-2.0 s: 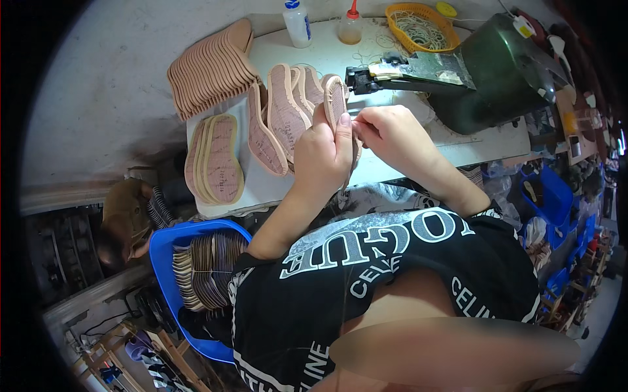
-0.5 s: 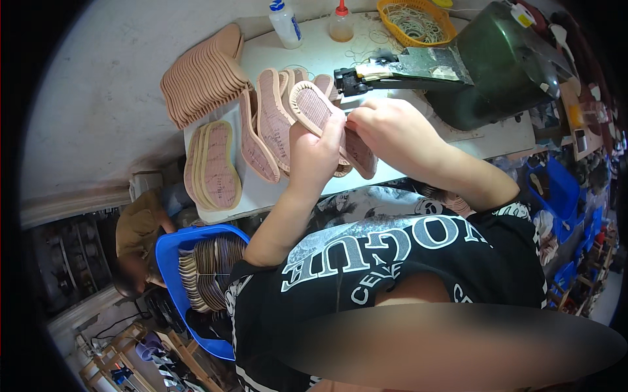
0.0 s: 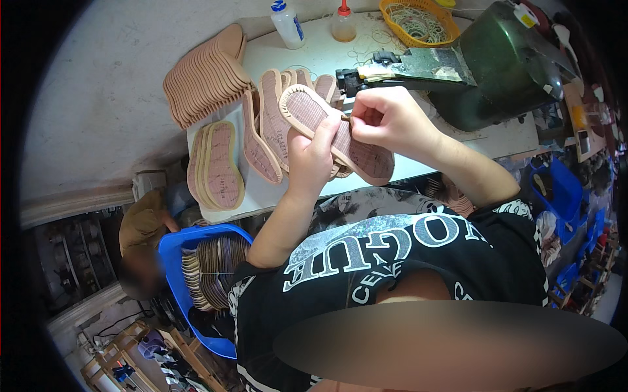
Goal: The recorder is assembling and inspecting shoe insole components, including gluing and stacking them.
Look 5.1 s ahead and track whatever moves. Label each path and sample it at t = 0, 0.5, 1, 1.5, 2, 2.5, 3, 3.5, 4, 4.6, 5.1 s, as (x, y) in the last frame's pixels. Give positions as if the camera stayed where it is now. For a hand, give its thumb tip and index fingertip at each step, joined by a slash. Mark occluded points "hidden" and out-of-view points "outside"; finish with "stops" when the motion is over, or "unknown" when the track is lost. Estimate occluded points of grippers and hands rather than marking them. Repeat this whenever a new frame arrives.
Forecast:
pink insole with tan edging: (339, 135) (337, 130) (338, 132) (346, 131) (342, 110) (375, 99) (322, 112) (275, 118) stops
pink insole with tan edging: (224, 165) (224, 165) (224, 165) (224, 165) (224, 165) (224, 165) (224, 165) (225, 163) (206, 160) (347, 131) (360, 105)
left hand: (333, 118)/(338, 113) (343, 112)/(345, 110) (328, 105)/(337, 103) (327, 99)/(338, 96) (326, 79)/(330, 76) (362, 53)/(345, 53) (232, 81)/(240, 92) (236, 171)/(211, 162) (226, 176)/(197, 167) (352, 117)/(355, 104) (370, 100)/(350, 86)
right hand: (355, 127)/(362, 124) (359, 130)/(363, 122) (353, 121)/(356, 114) (360, 115)/(366, 109) (388, 137)/(369, 123) (399, 123)/(382, 127) (349, 123)/(329, 124) (339, 175)/(347, 173) (359, 184)/(361, 177) (377, 143)/(348, 144) (367, 134)/(358, 134)

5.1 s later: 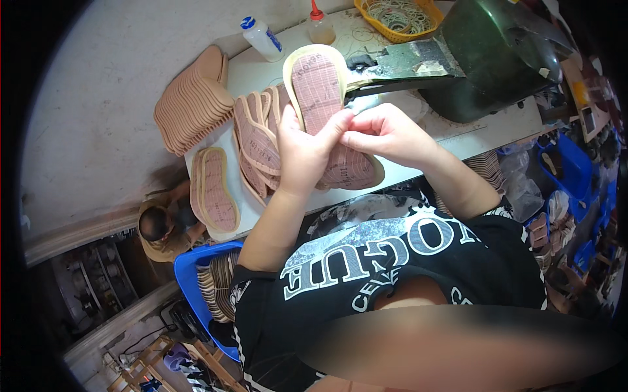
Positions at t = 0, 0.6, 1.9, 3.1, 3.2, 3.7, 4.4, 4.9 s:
pink insole with tan edging: (329, 122) (349, 93) (313, 82) (354, 110) (354, 108) (339, 78) (316, 78) (295, 107)
left hand: (343, 111)/(323, 98) (341, 59)/(326, 64) (327, 81)/(313, 76) (341, 86)/(326, 101) (339, 81)/(325, 98) (316, 56)/(285, 65) (328, 80)/(321, 74) (328, 86)/(318, 94)
right hand: (346, 146)/(338, 145) (373, 123)/(357, 120) (350, 81)/(332, 99) (366, 131)/(358, 141) (368, 153)/(361, 161) (354, 107)/(340, 113) (348, 85)/(328, 99) (350, 78)/(334, 91)

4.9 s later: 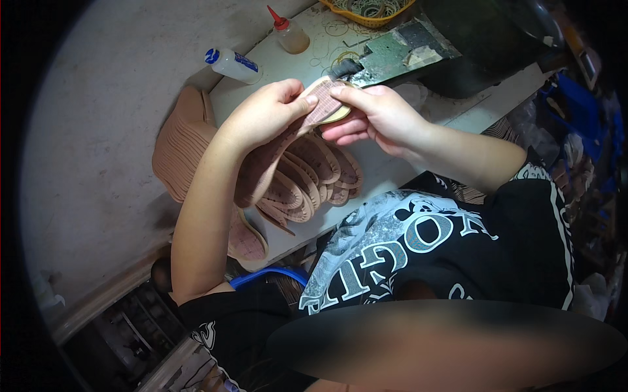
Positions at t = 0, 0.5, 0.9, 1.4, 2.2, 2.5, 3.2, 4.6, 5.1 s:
pink insole with tan edging: (287, 137) (352, 154) (356, 128) (299, 146) (260, 196) stops
pink insole with tan edging: (247, 238) (247, 238) (247, 238) (244, 221) (242, 208) (245, 208) (301, 181) (318, 107) (302, 109)
left hand: (315, 102)/(307, 111) (328, 98)/(322, 123) (314, 90)/(301, 121) (260, 106)/(266, 131) (246, 216)/(226, 218) (252, 216)/(235, 222) (291, 173)/(294, 150) (300, 59)/(289, 72) (308, 103)/(304, 76)
right hand: (336, 89)/(322, 106) (331, 94)/(328, 106) (385, 142)/(370, 147) (325, 165)/(311, 167) (329, 183)/(318, 165) (345, 185)/(338, 175) (330, 191)/(321, 187) (348, 141)/(334, 144) (326, 117)/(309, 127)

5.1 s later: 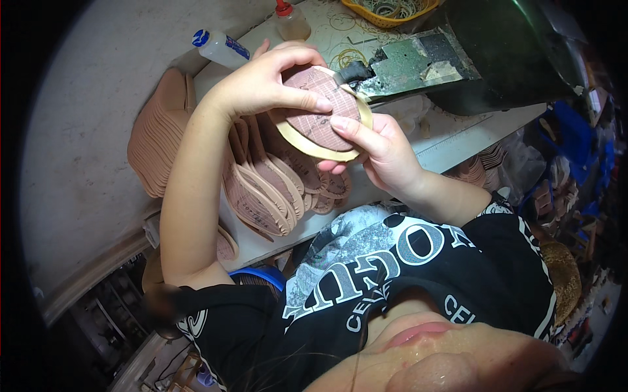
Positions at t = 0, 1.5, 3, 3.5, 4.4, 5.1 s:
pink insole with tan edging: (312, 106) (330, 151) (320, 85) (311, 120) (293, 171) (322, 148)
left hand: (317, 100)/(314, 67) (324, 91)/(316, 121) (318, 80)/(320, 40) (339, 109)/(305, 101) (320, 99)/(309, 116) (309, 84)/(306, 104)
right hand: (340, 120)/(317, 128) (339, 114)/(332, 120) (351, 128)/(332, 136) (361, 128)/(339, 142) (343, 104)/(330, 109) (323, 81)/(321, 93)

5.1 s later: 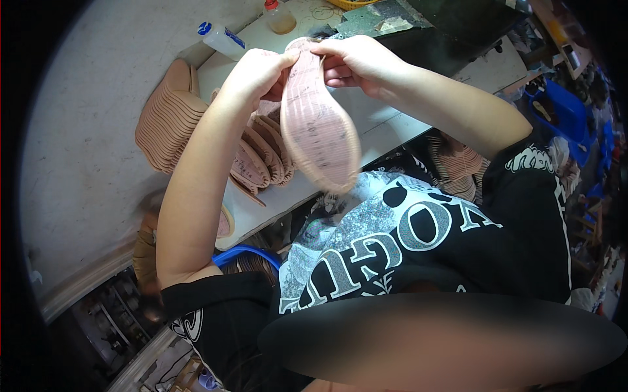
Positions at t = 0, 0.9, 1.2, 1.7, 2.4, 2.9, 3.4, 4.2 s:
pink insole with tan edging: (314, 116) (299, 76) (278, 133) (234, 142) (195, 152) stops
pink insole with tan edging: (224, 223) (224, 223) (224, 223) (197, 191) (266, 130) (273, 125) (285, 125) (297, 68)
left hand: (298, 55)/(297, 75) (260, 37)/(257, 57) (239, 119)/(209, 95) (208, 192)/(184, 194) (226, 172)/(217, 166) (209, 123)/(229, 102) (279, 102)/(272, 91) (275, 22)/(271, 36)
right hand: (310, 49)/(310, 63) (319, 77)/(309, 86) (336, 157)/(318, 157) (254, 142)/(250, 121) (285, 188)/(261, 158) (309, 162)/(287, 156) (304, 138)/(309, 149) (319, 96)/(305, 98)

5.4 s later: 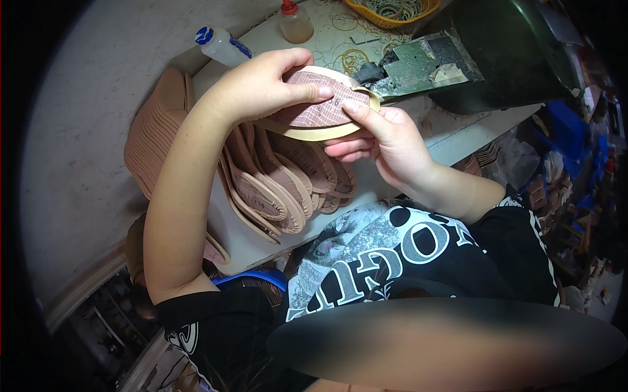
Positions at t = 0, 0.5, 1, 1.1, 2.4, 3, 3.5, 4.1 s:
pink insole with tan edging: (304, 103) (303, 141) (358, 131) (354, 127) (329, 104) (300, 161) (349, 154) (361, 117)
left hand: (328, 95)/(306, 86) (333, 93)/(307, 105) (344, 101)/(324, 125) (339, 99)/(317, 119) (339, 107)/(317, 88) (340, 111)/(326, 124) (339, 87)/(332, 115) (321, 66)/(305, 100)
right hand: (353, 100)/(331, 115) (352, 87)/(338, 99) (354, 109)/(346, 111) (348, 102)/(341, 106) (364, 127)/(338, 141) (365, 101)/(343, 114) (356, 85)/(344, 100) (388, 125)/(370, 132)

